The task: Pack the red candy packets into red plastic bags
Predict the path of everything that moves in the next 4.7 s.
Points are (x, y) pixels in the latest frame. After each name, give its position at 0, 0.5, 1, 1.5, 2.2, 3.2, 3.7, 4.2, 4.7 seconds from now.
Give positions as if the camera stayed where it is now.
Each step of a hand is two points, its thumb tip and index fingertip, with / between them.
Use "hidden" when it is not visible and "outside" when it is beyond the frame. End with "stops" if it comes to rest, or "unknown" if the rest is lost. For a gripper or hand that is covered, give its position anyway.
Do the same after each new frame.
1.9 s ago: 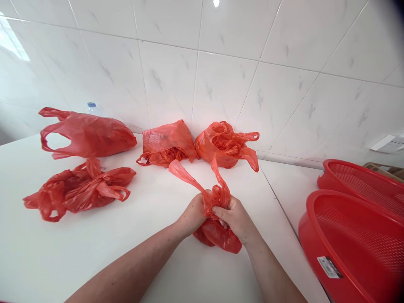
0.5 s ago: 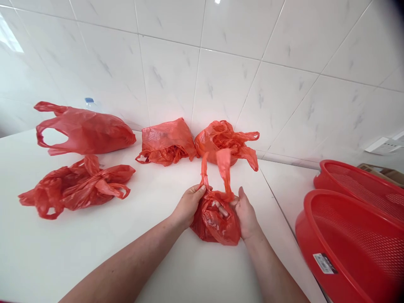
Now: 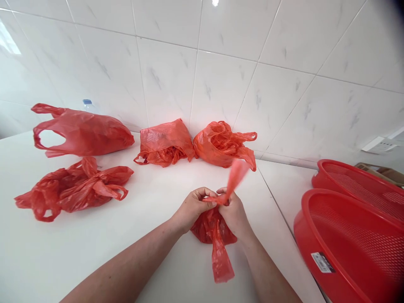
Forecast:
small filled red plastic bag: (213, 225) (213, 225) (218, 225) (226, 203) (223, 204) (215, 213) (215, 207) (214, 205) (209, 200)
left hand: (218, 202)/(215, 200) (220, 203)/(217, 202) (219, 202)/(217, 203) (205, 187)/(201, 190) (207, 190)/(208, 182) (214, 197)/(217, 200) (200, 186)/(196, 201) (201, 184)/(200, 198) (221, 216)/(215, 198)
right hand: (214, 201)/(218, 194) (213, 201)/(213, 196) (227, 195)/(224, 193) (241, 194)/(244, 191) (245, 189)/(247, 188) (228, 190)/(222, 197) (229, 190)/(228, 200) (229, 191)/(227, 198) (215, 208)/(208, 197)

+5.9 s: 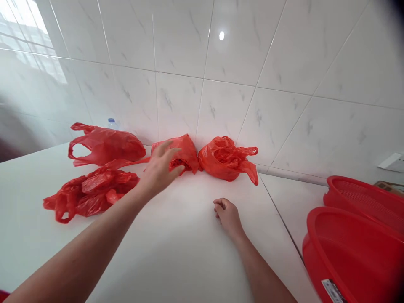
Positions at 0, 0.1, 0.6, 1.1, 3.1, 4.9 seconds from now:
thin red plastic bag with handles: hidden hidden hidden hidden (255, 171) (253, 253)
left hand: (181, 166)/(181, 151) (205, 167)/(209, 154) (245, 153)/(248, 143) (244, 130)/(245, 133) unknown
right hand: (218, 205)/(214, 205) (216, 205)/(212, 205) (225, 185)/(230, 170) (228, 177)/(234, 166) (266, 177)/(262, 176) (259, 270)/(242, 258)

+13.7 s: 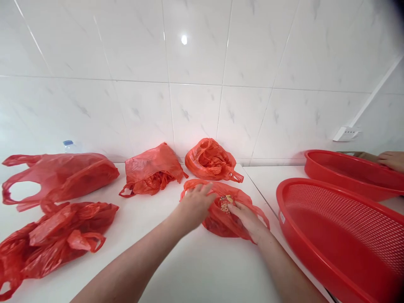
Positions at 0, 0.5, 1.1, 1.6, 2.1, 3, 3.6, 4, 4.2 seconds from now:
thin red plastic bag with handles: (222, 210) (219, 213) (204, 221) (202, 226) (201, 224) (203, 222) (200, 219) stops
red candy packet with gold emblem: (225, 204) (229, 213) (233, 205) (222, 202) (200, 226) (195, 224) hidden hidden hidden
red candy packet with bride and groom picture: hidden hidden hidden hidden (221, 213) (232, 202) (207, 219) (201, 225) (200, 224)
left hand: (207, 212)/(217, 201) (206, 206)/(206, 207) (191, 230)/(201, 207) (197, 247)/(199, 204) (203, 244)/(204, 218) (193, 231)/(200, 211) (198, 226)/(195, 205) (191, 218)/(191, 205) (190, 214)/(189, 204)
right hand: (227, 203)/(222, 203) (231, 207)/(223, 208) (236, 197)/(231, 206) (218, 209)/(219, 202) (225, 210)/(224, 206) (238, 198)/(230, 199) (217, 214)/(213, 210) (209, 220)/(210, 223) (210, 221)/(215, 229)

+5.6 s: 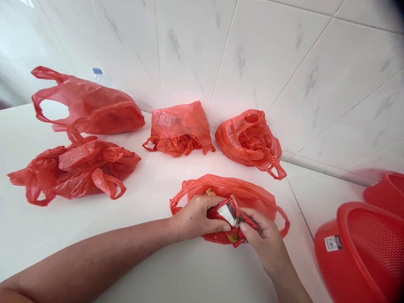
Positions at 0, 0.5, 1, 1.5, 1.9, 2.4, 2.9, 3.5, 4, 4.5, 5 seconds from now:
thin red plastic bag with handles: (229, 206) (229, 206) (229, 206) (229, 206) (229, 206) (229, 206) (229, 206) (229, 206) (229, 206) (221, 192) (221, 192)
red candy packet with bride and groom picture: (232, 220) (231, 211) (221, 195) (227, 209) (223, 211) (226, 208) (226, 206) (223, 208) (223, 210) (240, 197) (244, 197)
left hand: (233, 231)/(232, 219) (230, 220)/(228, 196) (217, 193)/(213, 192) (227, 207)/(231, 206) (225, 206)/(229, 207) (229, 220)/(226, 205) (230, 219)/(228, 202) (228, 212)/(225, 203) (225, 205)/(224, 208) (216, 209)/(223, 189) (218, 217)/(223, 185)
right hand: (239, 221)/(234, 209) (235, 219)/(233, 214) (240, 214)/(237, 224) (232, 222)/(235, 229) (233, 220)/(231, 233) (234, 219)/(240, 238) (230, 223)/(240, 237) (224, 228)/(234, 242) (223, 229)/(236, 243) (241, 208)/(243, 226) (244, 211)/(242, 226)

